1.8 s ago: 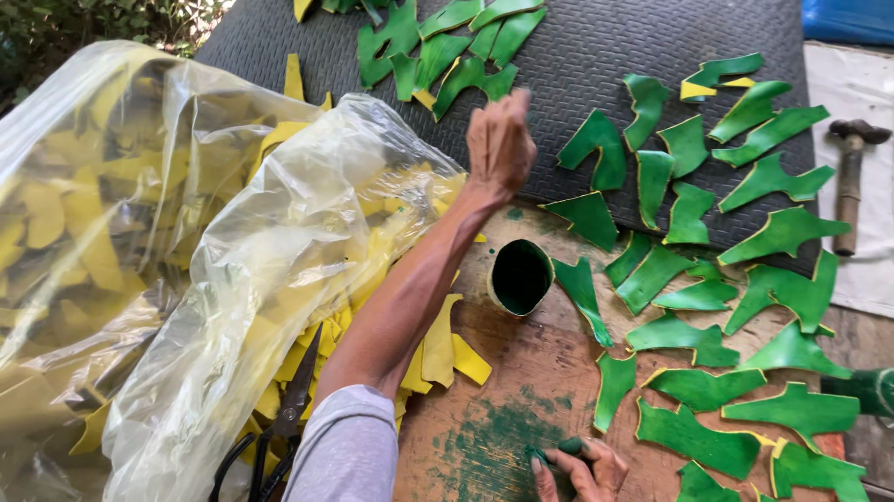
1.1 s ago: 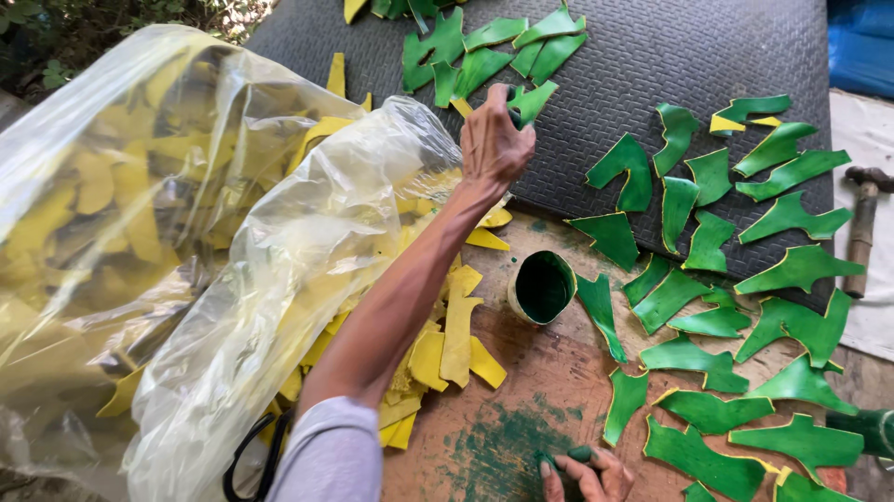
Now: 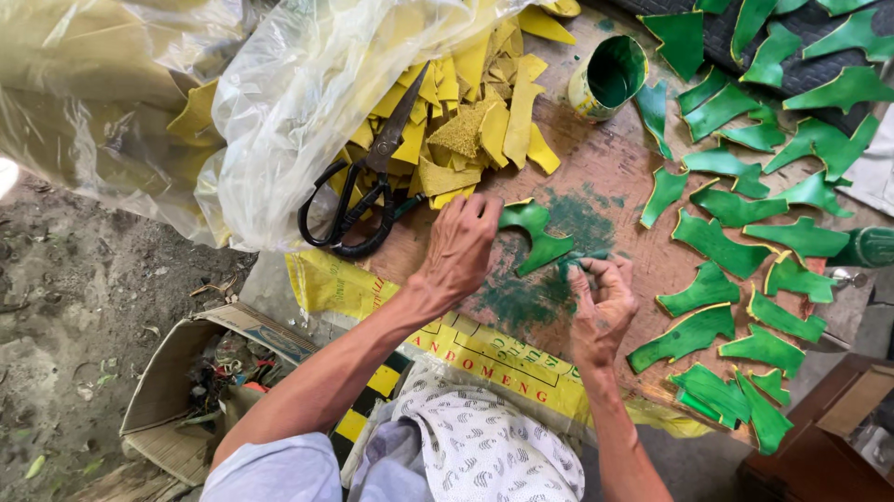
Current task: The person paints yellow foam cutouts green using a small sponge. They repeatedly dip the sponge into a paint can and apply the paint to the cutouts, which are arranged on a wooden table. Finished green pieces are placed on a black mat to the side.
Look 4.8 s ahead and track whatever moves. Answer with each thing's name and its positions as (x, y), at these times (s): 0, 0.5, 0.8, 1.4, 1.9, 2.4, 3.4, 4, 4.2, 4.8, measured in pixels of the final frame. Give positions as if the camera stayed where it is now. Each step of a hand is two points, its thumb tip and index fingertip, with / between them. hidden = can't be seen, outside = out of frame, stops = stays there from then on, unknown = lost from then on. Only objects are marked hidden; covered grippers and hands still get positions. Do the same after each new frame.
small green-stained sponge: (571, 266) (527, 260) (527, 263) (512, 267) (509, 268) (542, 227) (527, 221) (541, 221) (533, 245) (594, 214)
arch-shaped green foam cutout: (535, 231) (507, 263) (508, 258) (524, 247) (526, 244) (522, 247) (517, 247) (523, 242) (523, 243) (544, 250)
left hand: (485, 236)/(493, 218) (486, 290)/(486, 263) (485, 292)/(481, 266) (458, 277)/(453, 247) (481, 289)/(472, 251) (498, 288)/(485, 257) (500, 288)/(486, 271) (498, 286)/(485, 264) (496, 291)/(486, 263) (501, 291)/(488, 257)
right hand: (569, 267)/(574, 263) (522, 264)/(529, 252) (525, 265)/(533, 254) (508, 270)/(517, 263) (509, 270)/(518, 259) (527, 242)/(539, 237) (519, 223)/(533, 220) (528, 233)/(541, 231) (517, 253)/(529, 249) (583, 218)/(598, 220)

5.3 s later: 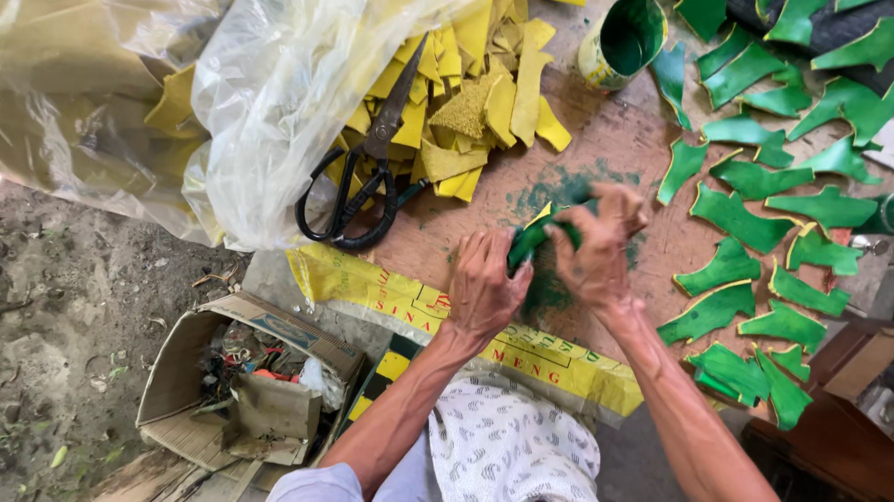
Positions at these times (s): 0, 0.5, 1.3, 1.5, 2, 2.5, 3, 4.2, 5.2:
small green-stained sponge: (556, 223) (580, 228) (605, 226) (608, 232) (576, 275) (585, 257) (598, 258) (585, 275) (575, 288)
arch-shaped green foam cutout: (542, 229) (550, 231) (557, 233) (558, 232) (562, 229) (558, 230) (559, 235) stops
left hand: (525, 264)/(513, 233) (524, 267)/(510, 237) (526, 268)/(511, 237) (525, 267)/(512, 235) (541, 287)/(540, 253) (550, 294)/(541, 253) (551, 295)/(541, 257) (534, 278)/(532, 241) (512, 255)/(512, 212)
right hand: (553, 218)/(567, 215) (578, 227)/(592, 220) (584, 233)/(600, 230) (597, 230)/(610, 230) (575, 283)/(585, 269) (575, 260)/(588, 255) (593, 259)/(605, 256) (584, 275)/(598, 266) (575, 286)/(589, 281)

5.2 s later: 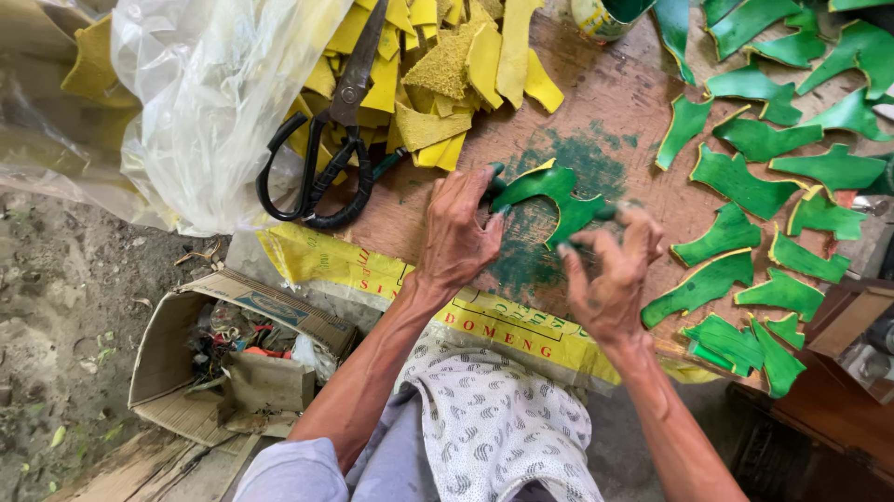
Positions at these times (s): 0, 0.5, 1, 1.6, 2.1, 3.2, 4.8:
small green-stained sponge: (567, 247) (609, 206) (650, 175) (638, 138) (614, 225) (607, 184) hidden
arch-shaped green foam cutout: (553, 190) (554, 194) (557, 199) (550, 188) (559, 187) outside outside
left hand: (498, 214)/(495, 166) (498, 217)/(493, 174) (494, 226)/(493, 181) (488, 231)/(483, 194) (487, 207)/(486, 170) outside outside
right hand: (567, 245)/(582, 239) (591, 207)/(606, 211) (634, 184)/(647, 185) (640, 162)/(653, 158) (608, 228)/(625, 224) (607, 188)/(621, 184) unknown

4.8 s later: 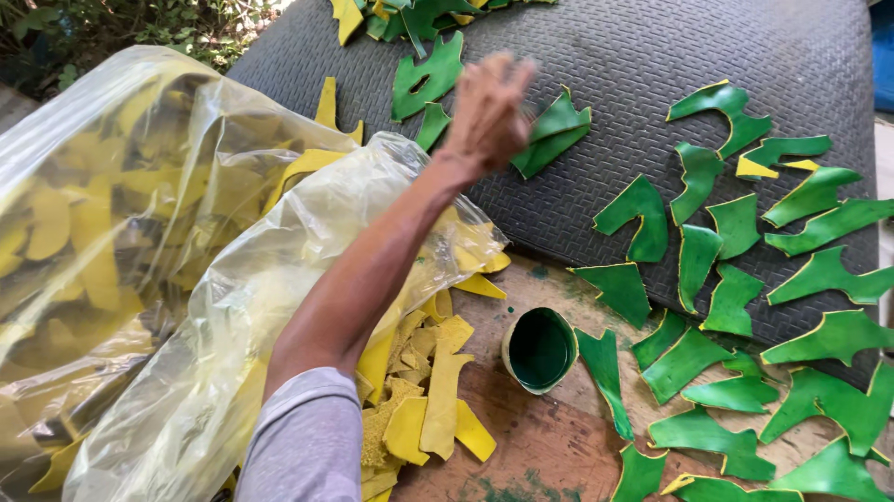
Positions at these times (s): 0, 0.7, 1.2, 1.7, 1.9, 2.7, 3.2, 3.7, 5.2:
small green-stained sponge: hidden outside outside outside outside outside (558, 361) (537, 311) (536, 314)
wide green foam cutout with a slot: (427, 77) (453, 336) outside outside outside outside outside outside outside

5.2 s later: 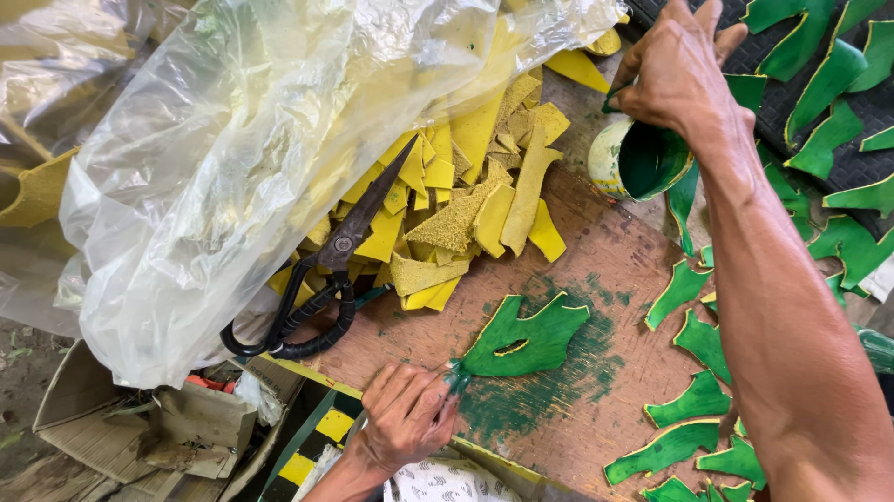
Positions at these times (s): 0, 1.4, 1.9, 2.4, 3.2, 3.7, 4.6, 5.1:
small green-stained sponge: (612, 103) hidden (648, 146) (694, 180) (478, 352) (472, 348) (477, 349) (512, 342)
wide green foam cutout with a slot: (522, 339) (524, 340) (523, 341) (522, 343) (520, 324) (517, 320) (515, 321) (503, 347)
left hand: (452, 389)/(450, 375) (449, 383)/(448, 369) (450, 386)/(446, 372) (449, 386)/(444, 375) (434, 373)/(426, 363) (431, 370)/(425, 359) (430, 367)/(426, 357) (451, 376)/(439, 351)
right hand: (619, 111)/(613, 80) (641, 164)/(642, 141) (639, 162)/(649, 144) (701, 212)/(716, 184) (482, 350)/(492, 346) (474, 348)/(485, 341) (483, 354)/(493, 347) (509, 341)/(521, 338)

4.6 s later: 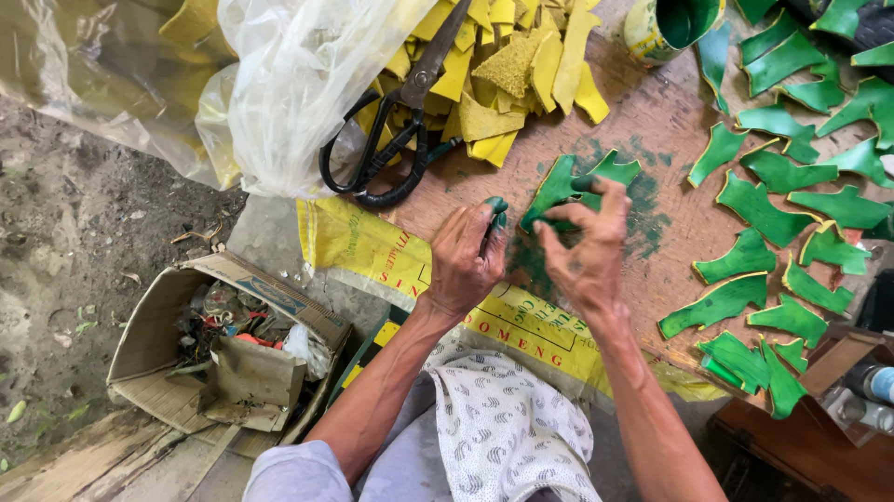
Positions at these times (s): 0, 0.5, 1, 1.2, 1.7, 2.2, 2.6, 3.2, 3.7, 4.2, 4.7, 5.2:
small green-stained sponge: (538, 223) (573, 208) (585, 210) (601, 196) (589, 195) (551, 241) (551, 233) (541, 234) (583, 188) (593, 184) (594, 175) (558, 227)
wide green foam cutout with a slot: (574, 188) (569, 194) (570, 201) (567, 201) (571, 200) (574, 207) (571, 208) (570, 209) (569, 222) (576, 216) stops
left hand: (499, 223)/(498, 202) (515, 242)/(509, 200) (520, 256)/(517, 215) (520, 253)/(521, 209) (521, 256)/(527, 217) (521, 258)/(524, 214) (521, 255)/(520, 205) (524, 258)/(523, 224) (522, 258)/(520, 228) (520, 262)/(518, 234) stops
right hand: (543, 228)/(554, 217) (569, 208)/(581, 202) (583, 214)/(593, 204) (602, 200)/(613, 187) (590, 200)/(599, 187) (549, 250)/(556, 233) (548, 236)/(556, 224) (546, 227)/(557, 226) (576, 194)/(587, 196) (583, 197)/(597, 199) (580, 184)/(595, 179) (551, 237)/(564, 230)

